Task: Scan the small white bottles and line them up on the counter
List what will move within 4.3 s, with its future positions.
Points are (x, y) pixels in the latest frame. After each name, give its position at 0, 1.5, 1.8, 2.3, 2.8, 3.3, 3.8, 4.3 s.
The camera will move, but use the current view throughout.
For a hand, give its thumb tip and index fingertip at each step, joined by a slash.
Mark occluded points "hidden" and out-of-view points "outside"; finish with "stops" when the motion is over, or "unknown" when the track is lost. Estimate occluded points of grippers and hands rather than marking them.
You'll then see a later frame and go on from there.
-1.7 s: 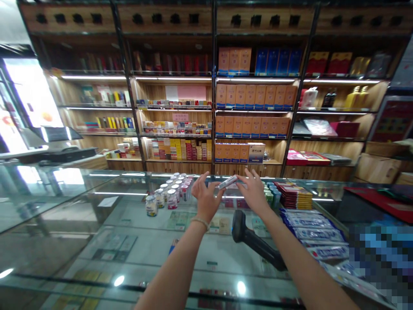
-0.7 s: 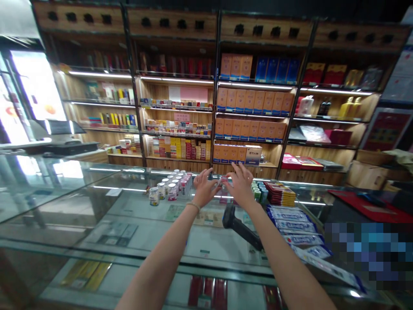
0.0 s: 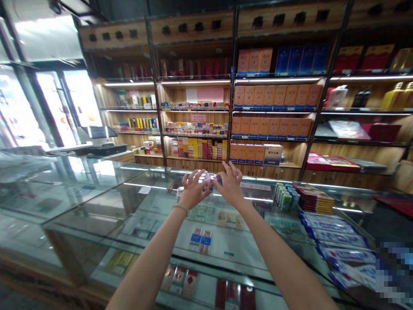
small pink and white gum pack: (212, 182) (206, 189) (207, 190) (206, 190) (207, 191) hidden hidden hidden
left hand: (210, 191)/(209, 183) (202, 190)/(205, 186) (202, 190)/(205, 186) (204, 190)/(204, 184) (205, 189)/(204, 179) (205, 175)/(205, 167) (229, 173)/(227, 163) (262, 184)/(259, 173)
right hand: (214, 179)/(217, 177) (209, 198)/(209, 185) (211, 197)/(208, 186) (209, 197)/(209, 184) (207, 197)/(209, 181) (212, 183)/(214, 170) (241, 182)/(242, 168) (285, 194)/(283, 180)

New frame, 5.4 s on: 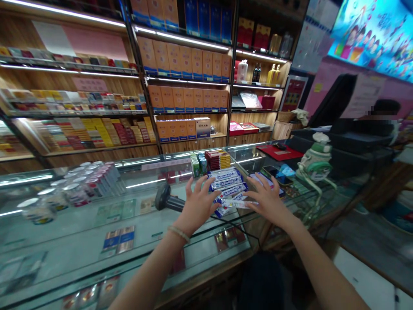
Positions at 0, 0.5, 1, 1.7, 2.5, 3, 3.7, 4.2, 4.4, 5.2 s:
long blue and white candy pack: (234, 204) (237, 203) (230, 193) (175, 186) (155, 174) (158, 175) (156, 176) (157, 177) (155, 177) (143, 178)
left hand: (218, 203)/(221, 194) (220, 205)/(221, 201) (214, 192)/(212, 194) (159, 183)/(159, 187) (150, 181)/(142, 168) (150, 181)/(149, 177) (153, 183)/(152, 175) (154, 185)/(153, 177) (153, 186)/(151, 179) (140, 185)/(139, 179)
right hand: (246, 201)/(244, 196) (252, 206)/(252, 204) (248, 192)/(248, 195) (202, 178)/(204, 181) (181, 167)/(182, 170) (181, 171)/(182, 174) (179, 174)/(180, 176) (179, 175)/(180, 177) (178, 174)/(179, 177) (164, 219)/(172, 193)

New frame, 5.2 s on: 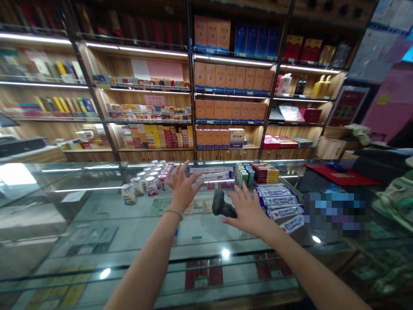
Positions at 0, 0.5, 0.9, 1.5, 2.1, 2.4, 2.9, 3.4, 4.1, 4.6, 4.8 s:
black barcode scanner: (230, 212) (227, 210) (238, 192) (241, 193) (234, 196) (232, 202) (238, 213) stops
right hand: (223, 219)/(228, 196) (226, 215)/(227, 206) (236, 202)/(233, 199) (235, 201)/(235, 198) (230, 203)/(235, 194) (228, 208)/(235, 197) (223, 209)/(234, 197) (229, 180)/(226, 169) (230, 173)/(230, 174) (232, 170)/(233, 169) (230, 169)/(231, 167)

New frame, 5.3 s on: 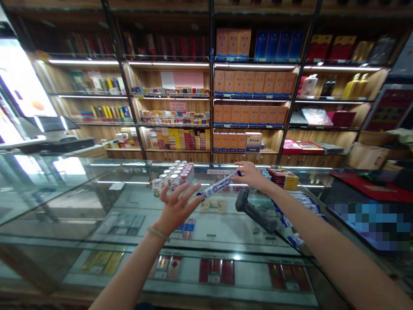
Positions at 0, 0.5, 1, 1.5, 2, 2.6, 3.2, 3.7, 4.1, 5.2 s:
long blue and white candy pack: (217, 185) (185, 209) (175, 219) (173, 218) (175, 213) stops
long blue and white candy pack: (301, 239) (301, 239) (301, 239) (301, 239) (301, 239) (301, 239) (301, 239) (301, 239) (301, 239) (315, 230)
left hand: (197, 201)/(202, 201) (175, 232)/(176, 232) (167, 237)/(167, 239) (171, 236)/(167, 237) (169, 234)/(169, 225) (185, 222)/(182, 205) (219, 211)/(218, 197) (259, 212)/(256, 198) (290, 222)/(283, 208) (304, 235)/(297, 230)
right hand: (231, 178)/(233, 176) (191, 188)/(193, 187) (180, 202)/(182, 199) (180, 202)/(182, 197) (182, 198)/(183, 193) (192, 198)/(190, 185) (242, 197)/(240, 185) (292, 202)/(289, 192) (323, 212)/(318, 206) (333, 233)/(327, 227)

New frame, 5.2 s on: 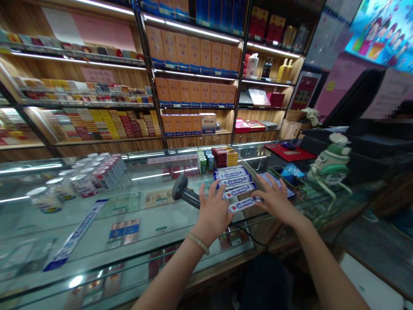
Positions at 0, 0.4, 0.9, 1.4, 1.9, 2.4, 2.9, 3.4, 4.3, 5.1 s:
long blue and white candy pack: (243, 204) (242, 204) (200, 179) (171, 168) (169, 169) (170, 171) (170, 170) (171, 172) (171, 172) (163, 169)
left hand: (234, 212)/(229, 209) (229, 210)/(227, 209) (185, 186)/(184, 187) (154, 172)/(154, 173) (151, 171)/(151, 175) (152, 173)/(153, 175) (155, 175)/(153, 171) (155, 176)/(156, 177) (161, 180)/(161, 174) (148, 177)/(147, 170)
right hand: (257, 201)/(254, 198) (258, 197)/(257, 198) (220, 173)/(221, 175) (189, 162)/(190, 165) (185, 171)/(185, 163) (186, 170)/(184, 166) (188, 169)/(189, 170) (185, 174)/(185, 164) (183, 174)/(182, 167) (175, 208)/(188, 188)

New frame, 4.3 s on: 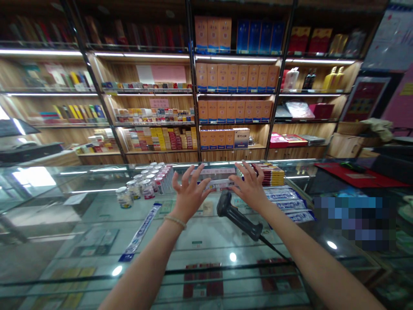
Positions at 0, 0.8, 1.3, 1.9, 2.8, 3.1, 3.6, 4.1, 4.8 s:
black barcode scanner: (238, 219) (238, 219) (230, 212) (242, 202) (240, 202) (234, 204) (232, 210) (240, 216) (240, 216)
long blue and white candy pack: (220, 183) (213, 178) (211, 176) (207, 174) (206, 174) (208, 174) (208, 175) (210, 176) (212, 178)
left hand: (210, 189)/(210, 183) (199, 185)/(198, 178) (198, 185)/(197, 179) (196, 183)/(193, 177) (196, 183)/(193, 178) (196, 183)/(193, 177) (196, 183)/(195, 177) (198, 184)/(196, 178) (203, 185)/(201, 179)
right hand: (230, 186)/(230, 179) (223, 220)/(234, 201) (229, 216)/(233, 208) (236, 207)/(237, 206) (232, 209)/(234, 204) (232, 210)/(236, 201) (228, 216)/(236, 205) (230, 193)/(235, 179) (227, 178)/(224, 175)

